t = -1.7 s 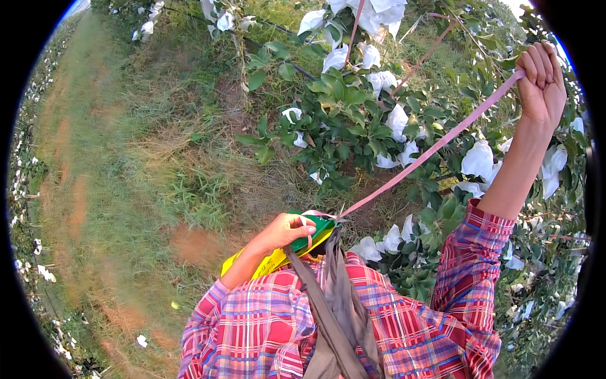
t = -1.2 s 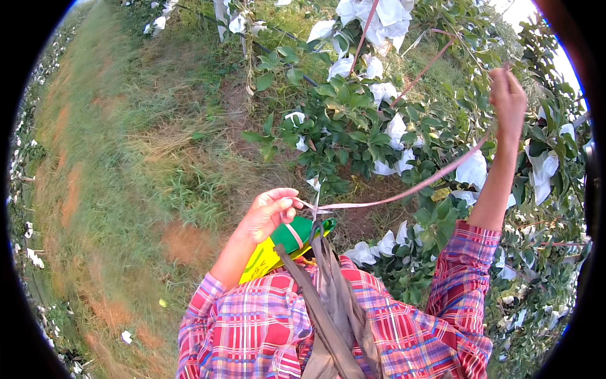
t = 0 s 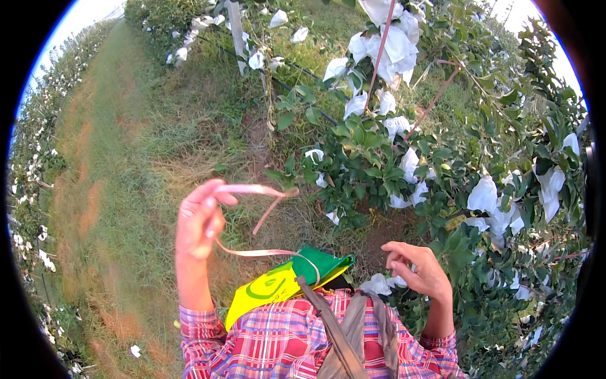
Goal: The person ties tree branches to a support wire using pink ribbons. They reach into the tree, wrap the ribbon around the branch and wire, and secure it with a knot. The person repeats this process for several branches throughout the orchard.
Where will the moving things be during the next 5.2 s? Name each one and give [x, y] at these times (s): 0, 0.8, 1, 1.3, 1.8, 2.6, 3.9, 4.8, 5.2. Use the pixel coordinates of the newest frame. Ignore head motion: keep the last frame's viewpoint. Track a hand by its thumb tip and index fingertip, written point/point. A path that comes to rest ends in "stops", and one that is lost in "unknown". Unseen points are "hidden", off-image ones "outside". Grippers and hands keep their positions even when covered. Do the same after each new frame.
pink ribbon: [237, 189] [327, 194] [359, 190] [369, 136] [440, 79] [469, 116] outside outside outside
left hand: [214, 203]/[219, 184] [181, 223]/[184, 220] [250, 198]/[253, 183] [367, 139]/[368, 147] [425, 73]/[428, 84] unknown
right hand: [394, 268]/[385, 249] [420, 188]/[409, 189] [388, 182]/[375, 180] [393, 134]/[386, 128] [446, 87]/[441, 68] [487, 102]/[484, 99] unknown

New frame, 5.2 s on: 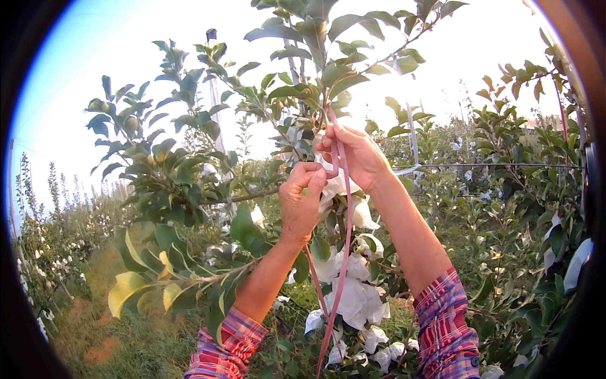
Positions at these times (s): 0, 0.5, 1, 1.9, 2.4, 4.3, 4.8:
pink ribbon: [348, 223] [342, 231] [304, 229] [306, 248] [308, 253] [359, 267] [355, 284]
leafy apple branch: [325, 102] [325, 102] [325, 102] [307, 108] [306, 113] hidden hidden
left hand: [320, 170]/[327, 168] [318, 112]/[316, 120] [313, 128]/[311, 124] [307, 132]/[306, 124] [303, 131]/[302, 127] [340, 157]/[346, 163] [361, 182]/[369, 180]
right hand: [339, 125]/[330, 135] [323, 145]/[318, 157] [337, 118]/[330, 119] [319, 124]/[321, 124] [313, 125]/[311, 123] [313, 119]/[311, 132] unknown

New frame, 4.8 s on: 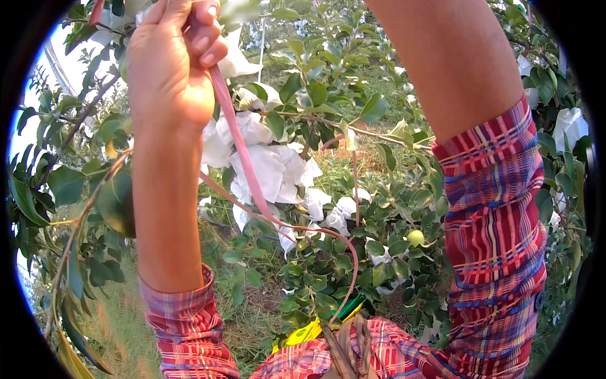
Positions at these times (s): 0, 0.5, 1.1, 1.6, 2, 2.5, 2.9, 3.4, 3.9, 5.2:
pink ribbon: [246, 166] [284, 181] [241, 173] [222, 120] [243, 162] [246, 248] [275, 339] outside [236, 377] [247, 352]
left hand: outside [290, 186]/[304, 191] [303, 222]/[300, 229] [307, 213]/[303, 215] [302, 215]/[306, 219] [261, 238]/[276, 238] [322, 347]/[329, 336] outside/[290, 377] [265, 378]/[272, 375] [292, 367]/[300, 364]

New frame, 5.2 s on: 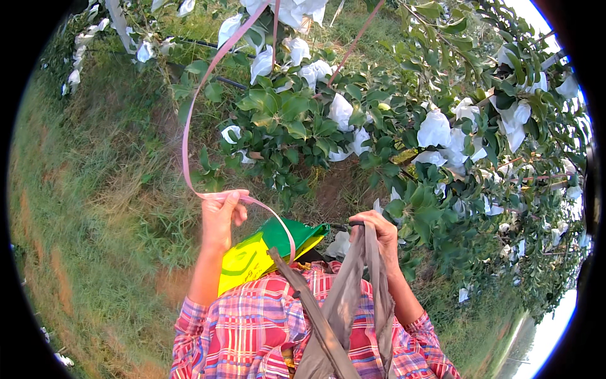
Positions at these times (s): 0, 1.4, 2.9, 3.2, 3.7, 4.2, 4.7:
pink ribbon: [186, 161] [192, 134] [200, 119] [192, 115] [216, 114] [209, 112] [290, 82]
black-handled scissors: [352, 229] [295, 201] [336, 244] [318, 247] [322, 247] [314, 250] [335, 242]
left hand: [239, 194]/[247, 194] [285, 192]/[292, 188] [280, 200]/[297, 200] [281, 217]/[301, 216] [284, 228]/[298, 230] [286, 230]/[294, 234] [304, 211]/[301, 220]
right hand: [353, 232]/[352, 221] [307, 220]/[300, 201] [361, 258]/[326, 237] [334, 269]/[308, 255] [329, 258]/[312, 249] [331, 262]/[305, 249] [352, 252]/[347, 235]

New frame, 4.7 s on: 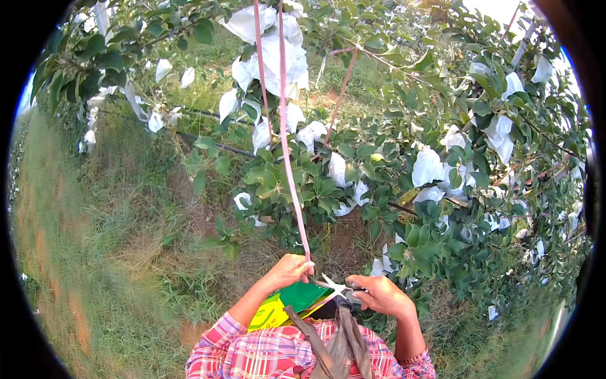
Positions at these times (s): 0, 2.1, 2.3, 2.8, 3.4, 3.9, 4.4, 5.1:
pink ribbon: [286, 152] [250, 103] [250, 101] [264, 98] [295, 107] [299, 112] [280, 39] [242, 66]
left hand: [312, 265]/[311, 273] [311, 200]/[309, 185] [321, 199]/[328, 197] [319, 144]/[314, 138] [307, 137]/[312, 144] [305, 139]/[310, 145] [324, 146]/[326, 153] [298, 149]/[297, 155]
right hand: [356, 296]/[351, 282] [296, 164]/[293, 169] [302, 161]/[300, 165] [311, 165]/[307, 169] [318, 177]/[319, 167] [314, 182]/[316, 177] [321, 166]/[317, 162] [316, 167]/[313, 167]

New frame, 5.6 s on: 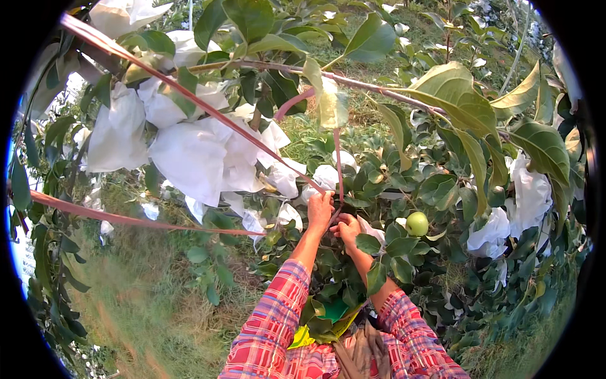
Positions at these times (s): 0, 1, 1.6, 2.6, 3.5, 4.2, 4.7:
pink ribbon: [232, 126] [203, 197] [151, 173] [152, 86] [149, 85] [240, 195] [254, 199]
left hand: [329, 194]/[334, 195] [316, 204]/[319, 209] [333, 209]/[336, 210] [340, 201]/[338, 206] [343, 190]/[341, 194] [334, 195]/[342, 200] [336, 202]/[334, 207]
right hand: [340, 224]/[337, 215] [341, 211]/[341, 213] [346, 226]/[347, 228] [317, 191]/[318, 193] [329, 188]/[329, 190] [339, 211]/[337, 213] [340, 215]/[337, 216]

